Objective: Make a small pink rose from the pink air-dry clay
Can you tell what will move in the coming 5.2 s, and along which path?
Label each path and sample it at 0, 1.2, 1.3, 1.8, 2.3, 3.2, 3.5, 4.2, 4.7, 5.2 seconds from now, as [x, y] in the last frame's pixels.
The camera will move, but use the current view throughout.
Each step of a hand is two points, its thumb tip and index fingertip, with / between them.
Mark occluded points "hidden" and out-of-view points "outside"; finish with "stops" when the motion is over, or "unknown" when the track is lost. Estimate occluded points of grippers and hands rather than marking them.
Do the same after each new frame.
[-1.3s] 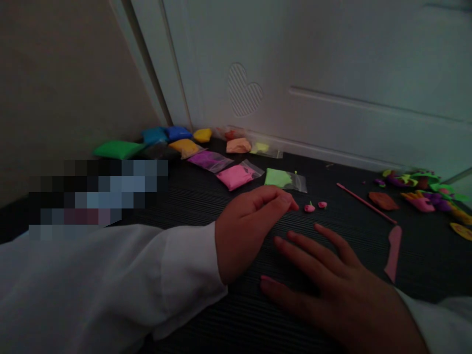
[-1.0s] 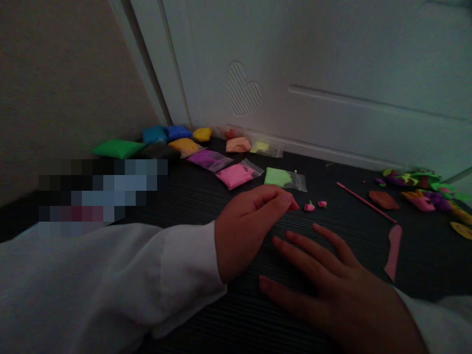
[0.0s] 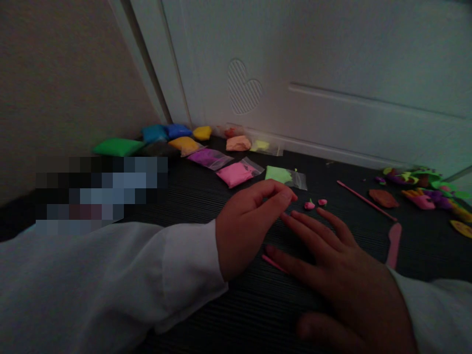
thin pink clay roll: [274, 265] [268, 264] [268, 264] [272, 257] [276, 251] [275, 252] [275, 252] [264, 271] [270, 259] [266, 284]
left hand: [291, 191]/[300, 204] [287, 185]/[296, 196] [288, 186]/[296, 196] [287, 187]/[297, 196] [286, 186]/[295, 195] [280, 183]/[289, 192] [279, 182]/[290, 193] [283, 184]/[293, 196] stops
right hand: [288, 352]/[263, 259] [281, 318]/[262, 244] [284, 346]/[256, 258] [283, 328]/[261, 248] [283, 312]/[266, 244] [283, 324]/[264, 250] [283, 321]/[265, 249] [284, 331]/[258, 269] [283, 327]/[263, 254] [282, 340]/[252, 283]

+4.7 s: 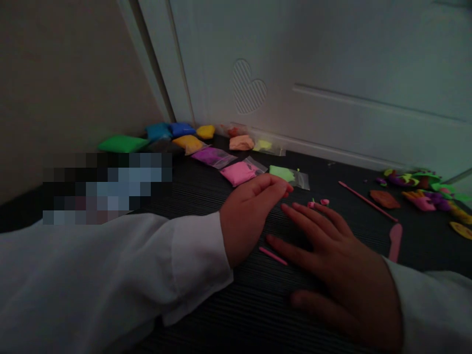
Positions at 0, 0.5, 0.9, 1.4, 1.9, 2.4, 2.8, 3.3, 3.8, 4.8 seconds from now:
thin pink clay roll: [273, 256] [269, 280] [265, 257] [259, 275] [271, 259] [271, 259] [272, 259] [286, 263] [285, 255] [289, 241]
right hand: [285, 322]/[267, 251] [284, 335]/[255, 278] [283, 348]/[259, 259] [282, 338]/[255, 276] [288, 304]/[273, 233] [288, 275]/[282, 261] [287, 260]/[280, 261] [302, 263]/[291, 255] [303, 270]/[298, 259] [290, 295]/[277, 235]

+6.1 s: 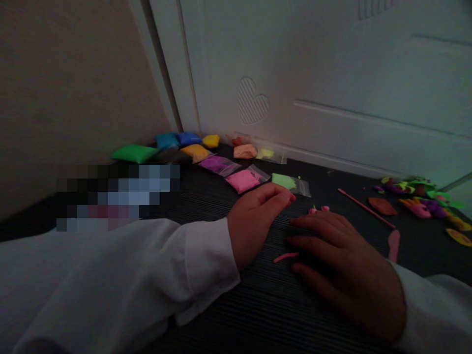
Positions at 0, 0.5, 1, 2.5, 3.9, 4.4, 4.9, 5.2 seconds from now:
thin pink clay roll: [286, 257] [289, 254] [290, 254] hidden hidden hidden [291, 247] [291, 247]
right hand: [300, 263]/[288, 244] [302, 268]/[300, 260] [301, 266]/[299, 261] [292, 324]/[278, 247] [289, 316]/[280, 238] [290, 318]/[275, 242] [293, 309]/[280, 237] [293, 306]/[280, 238]

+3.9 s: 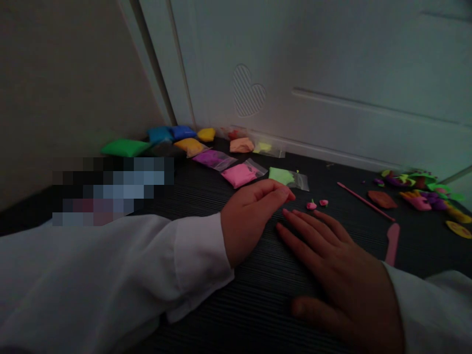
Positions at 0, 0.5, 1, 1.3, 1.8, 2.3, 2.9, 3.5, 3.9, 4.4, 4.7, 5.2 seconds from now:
thin pink clay roll: hidden hidden [288, 242] [289, 242] [287, 249] [285, 257] [288, 258] [279, 262] [280, 264] [281, 267] [281, 268] [286, 253]
right hand: [286, 312]/[277, 233] [287, 314]/[271, 237] [289, 304]/[277, 232] [290, 302]/[277, 233] [293, 334]/[270, 245] [301, 261]/[292, 259] [303, 291]/[280, 237] outside/[274, 258] [302, 345]/[273, 254] outside/[270, 261] outside/[269, 263] [301, 303]/[280, 234]

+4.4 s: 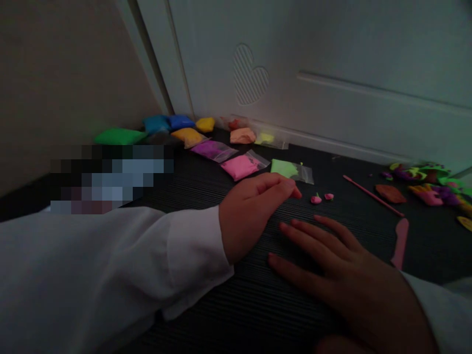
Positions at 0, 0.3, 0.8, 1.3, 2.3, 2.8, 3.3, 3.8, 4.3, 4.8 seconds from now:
thin pink clay roll: [283, 263] [284, 264] [290, 249] stops
pink plastic clay knife: [400, 245] [400, 245] [400, 245] [400, 245] [400, 245] [379, 270] [374, 271] [332, 253] [324, 251] [324, 251]
left hand: [294, 181]/[301, 201] [295, 182]/[301, 201] [295, 180]/[301, 199] [296, 184]/[302, 200] [299, 184]/[304, 197] [304, 186]/[305, 199] [306, 206]/[306, 207] [297, 230]/[308, 232] [292, 228]/[300, 232] [290, 227]/[303, 233]
right hand: outside/[272, 257] outside/[271, 259] [305, 301]/[284, 230] [299, 263]/[291, 251] [458, 234]/[402, 223] [397, 305]/[372, 280] [371, 270]/[362, 273] [330, 260]/[316, 244] [348, 284]/[326, 275] [349, 278]/[319, 252]

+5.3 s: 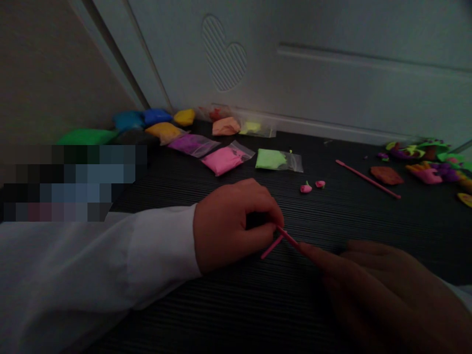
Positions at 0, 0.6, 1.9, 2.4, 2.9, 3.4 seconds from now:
thin pink clay roll: [274, 245] [274, 245] [279, 232] [268, 225] [272, 224] [275, 235]
pink plastic clay knife: [302, 249] [302, 252] [298, 246] [308, 241] [310, 237] [302, 254]
left hand: [273, 226]/[286, 231] [273, 229]/[280, 233] [267, 222]/[277, 220] [262, 227]/[282, 215] [263, 230]/[291, 206] [267, 233]/[279, 226]
right hand: [338, 278]/[300, 252] [339, 278]/[304, 256] [334, 267]/[302, 252] [335, 266]/[307, 238] [338, 266]/[310, 237] [341, 277]/[308, 260]

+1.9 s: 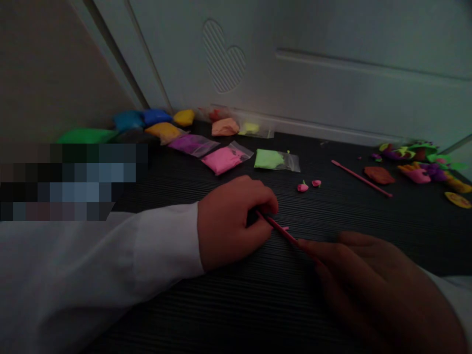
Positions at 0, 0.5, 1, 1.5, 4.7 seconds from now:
thin pink clay roll: [277, 228] [266, 221] [270, 221] [273, 230] [267, 231]
pink plastic clay knife: [294, 240] [304, 234] [305, 231] [298, 247] [302, 228]
left hand: [265, 219]/[275, 217] [261, 223]/[279, 212] [262, 226]/[288, 203] [265, 228]/[276, 222] [258, 238]/[259, 239]
right hand: [328, 260]/[298, 246] [329, 258]/[303, 233] [331, 258]/[306, 232] [334, 268]/[303, 253] [330, 249]/[306, 232]

